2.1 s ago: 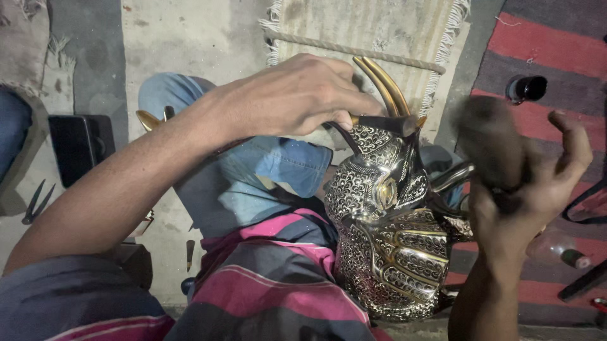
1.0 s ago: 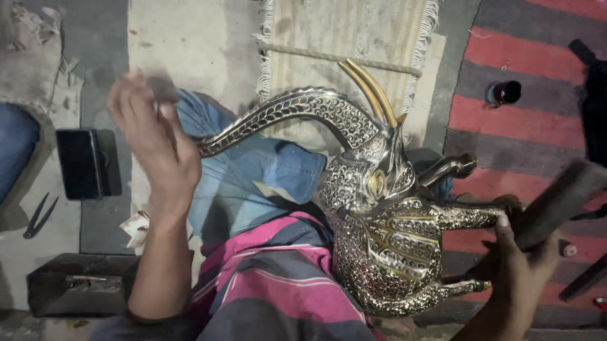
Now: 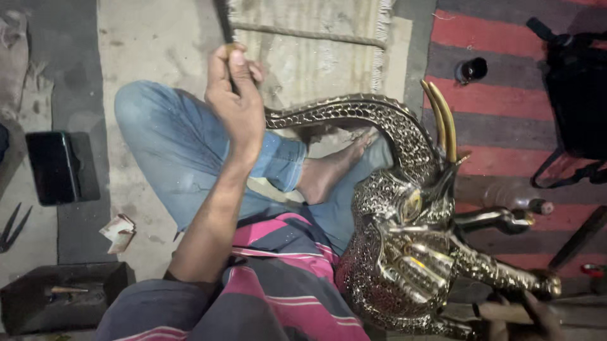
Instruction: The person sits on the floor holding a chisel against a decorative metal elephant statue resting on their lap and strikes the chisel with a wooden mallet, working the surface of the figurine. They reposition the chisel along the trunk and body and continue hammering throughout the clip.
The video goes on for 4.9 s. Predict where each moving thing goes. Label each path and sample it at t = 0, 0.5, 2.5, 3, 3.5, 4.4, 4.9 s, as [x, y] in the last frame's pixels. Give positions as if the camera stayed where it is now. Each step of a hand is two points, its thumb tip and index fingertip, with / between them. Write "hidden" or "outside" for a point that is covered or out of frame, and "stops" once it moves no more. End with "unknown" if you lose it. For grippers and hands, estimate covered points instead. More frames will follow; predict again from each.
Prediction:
engraved metal elephant statue: [394, 235] [389, 213] [280, 165] [308, 221] [319, 223] [287, 156] [184, 227]
small metal chisel: [228, 33] [250, 41] hidden outside hidden hidden [45, 128]
wooden mallet: [550, 313] [533, 255] [391, 304] outside outside outside [381, 217]
left hand: [238, 55]/[249, 56] [242, 70]/[246, 68] unknown
right hand: [501, 295]/[530, 284] [505, 238]/[504, 233] [334, 301]/[320, 268] [527, 219]/[537, 160] outside/[520, 35] outside [350, 240]/[328, 207]

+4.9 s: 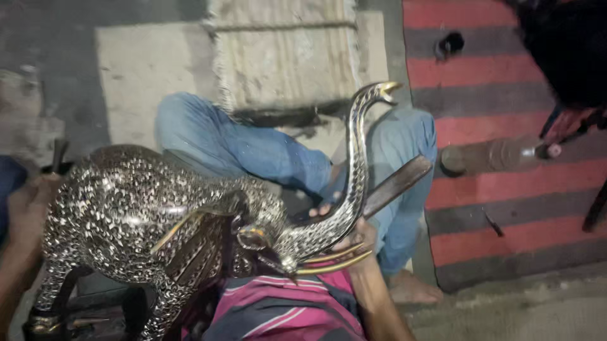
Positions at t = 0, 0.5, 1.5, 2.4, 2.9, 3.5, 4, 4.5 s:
engraved metal elephant statue: [194, 232] [189, 221] [200, 196] [205, 213] [207, 210] [208, 204] [207, 216] [207, 213]
small metal chisel: [58, 159] [67, 173] [291, 145] [372, 166] [372, 175] [370, 173] [373, 179] [375, 173]
wooden mallet: [387, 192] [372, 159] [438, 146] [488, 180] [481, 170] [488, 175] [481, 174] [465, 176]
left hand: [53, 168]/[67, 172] [62, 173]/[72, 182] [301, 151]/[303, 153] [344, 174]/[374, 154] [339, 176]/[370, 162] [340, 175]/[368, 157] [341, 177]/[374, 163] [340, 175]/[376, 164]
right hand: [360, 220]/[333, 194] [334, 189]/[334, 172] [397, 178]/[406, 179] [448, 200]/[467, 181] [441, 179]/[461, 165] [449, 195]/[468, 177] [450, 199]/[466, 178] [458, 195]/[471, 172]

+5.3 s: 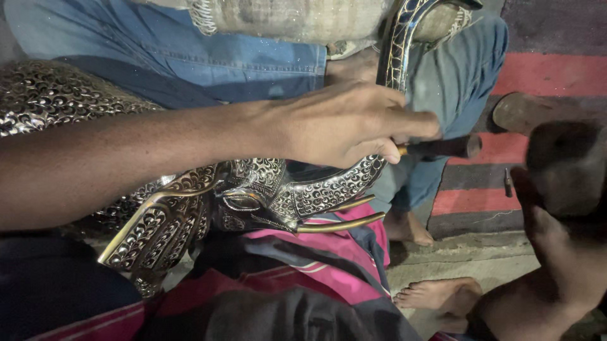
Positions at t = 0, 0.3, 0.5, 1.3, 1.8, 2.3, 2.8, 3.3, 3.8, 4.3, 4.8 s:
engraved metal elephant statue: [188, 197] [187, 197] [189, 199] [190, 199] [195, 199] [191, 199] [192, 199] [194, 192] [204, 195] [205, 199] [198, 198]
small metal chisel: [436, 149] [434, 145] [428, 150] [433, 149] [433, 150] [429, 153] [427, 156] [413, 142] [395, 140] [380, 125] [372, 137]
wooden mallet: [567, 172] [580, 195] [566, 180] [592, 199] [578, 184] [594, 201] [599, 202] [510, 166] outside [503, 127] [494, 140]
left hand: [393, 152]/[427, 140] [394, 153]/[430, 132] [389, 156]/[429, 136] [392, 158]/[434, 135] [397, 160]/[440, 140] [400, 164]/[444, 140] [386, 158]/[428, 145] [383, 149]/[400, 135] [372, 154]/[390, 132] [361, 146]/[389, 124] [365, 148]/[373, 136]
right hand: [527, 207]/[559, 181] [534, 205]/[563, 180] [538, 203]/[567, 175] [552, 200]/[577, 177] [543, 194]/[585, 165] [531, 193]/[589, 161] [535, 194]/[564, 181] [520, 180]/[558, 153] [534, 189]/outside [518, 177]/[566, 129] [506, 166]/[562, 95]

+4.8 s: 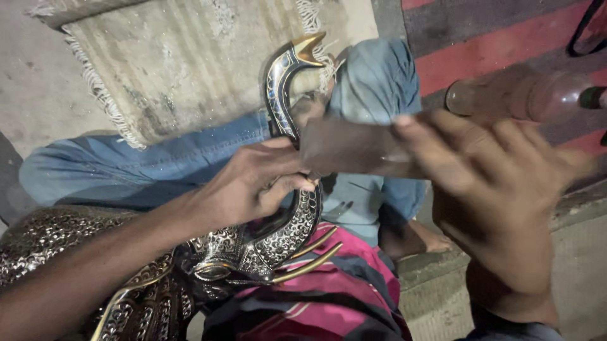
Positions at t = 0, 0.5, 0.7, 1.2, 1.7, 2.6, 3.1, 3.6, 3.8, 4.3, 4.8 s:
small metal chisel: [312, 174] [311, 177] [309, 176] [314, 171] [314, 171] [313, 166] [312, 157] [311, 155] [312, 155] [313, 161] [312, 162]
wooden mallet: [384, 152] [388, 161] [388, 159] [418, 155] [431, 158] [396, 143] [422, 115] [524, 76] [486, 101] [393, 135] [391, 141]
left hand: [309, 186]/[314, 173] [304, 186]/[312, 174] [301, 185]/[309, 176] [284, 181]/[312, 166] [285, 179]/[312, 165] [302, 177]/[311, 165] [305, 176]/[313, 151] [304, 171]/[311, 152] [301, 172]/[315, 151] [304, 173]/[302, 167] [298, 169]/[313, 159]
right hand: [416, 166]/[400, 105] [444, 169]/[435, 150] [447, 171]/[426, 139] [441, 174]/[460, 118] [456, 174]/[447, 129] [445, 158]/[418, 122] [457, 145]/[464, 103] [454, 144]/[453, 104] [449, 145]/[454, 101] [434, 153]/[429, 110] [453, 166]/[439, 111]

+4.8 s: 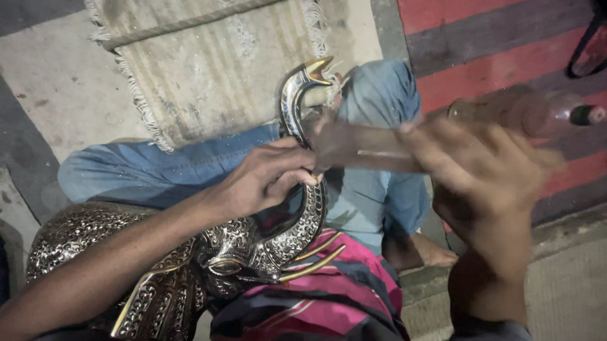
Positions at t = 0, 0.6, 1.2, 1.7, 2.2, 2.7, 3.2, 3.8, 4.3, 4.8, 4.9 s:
small metal chisel: [319, 169] [319, 157] [323, 159] [321, 152] [320, 158] [324, 156] [326, 156] [319, 141] [320, 147] [316, 137] [315, 138]
wooden mallet: [389, 150] [404, 140] [399, 141] [464, 115] [395, 139] [458, 124] [437, 128] [409, 131] [485, 110] [419, 107] [404, 110]
left hand: [306, 175]/[319, 166] [312, 176]/[313, 168] [316, 174]/[322, 162] [311, 168]/[321, 149] [311, 172]/[321, 154] [296, 169]/[315, 156] [305, 171]/[322, 147] [313, 165]/[315, 144] [312, 167]/[315, 153] [308, 161]/[315, 135] [308, 161]/[313, 139]
right hand: [446, 173]/[430, 123] [452, 167]/[428, 123] [458, 166]/[437, 128] [466, 155]/[465, 113] [470, 164]/[444, 121] [441, 163]/[459, 109] [465, 169]/[451, 118] [467, 145]/[448, 109] [454, 136]/[418, 105] [456, 156]/[460, 93] [451, 146]/[457, 81]

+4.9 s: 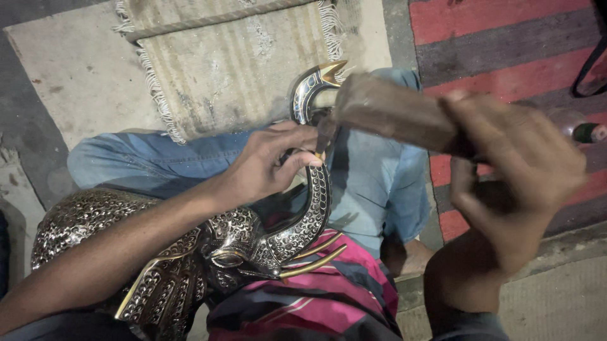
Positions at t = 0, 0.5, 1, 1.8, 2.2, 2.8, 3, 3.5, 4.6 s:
wooden mallet: [413, 116] [445, 99] [397, 131] [396, 124] [457, 90] [417, 104] [429, 90] [391, 102] [389, 119]
left hand: [315, 160]/[322, 139] [313, 161]/[319, 155] [305, 160]/[321, 143] [309, 158]/[325, 138] [315, 156]/[316, 141] [313, 156]/[317, 134] [313, 151]/[319, 119] [310, 152]/[316, 137] [307, 151]/[320, 142]
right hand: [457, 153]/[466, 90] [469, 158]/[461, 103] [452, 144]/[450, 90] [453, 145]/[460, 90] [460, 116]/[498, 40] [457, 141]/[463, 93] [463, 137]/[485, 78] [445, 141]/[434, 66] [453, 144]/[435, 102]

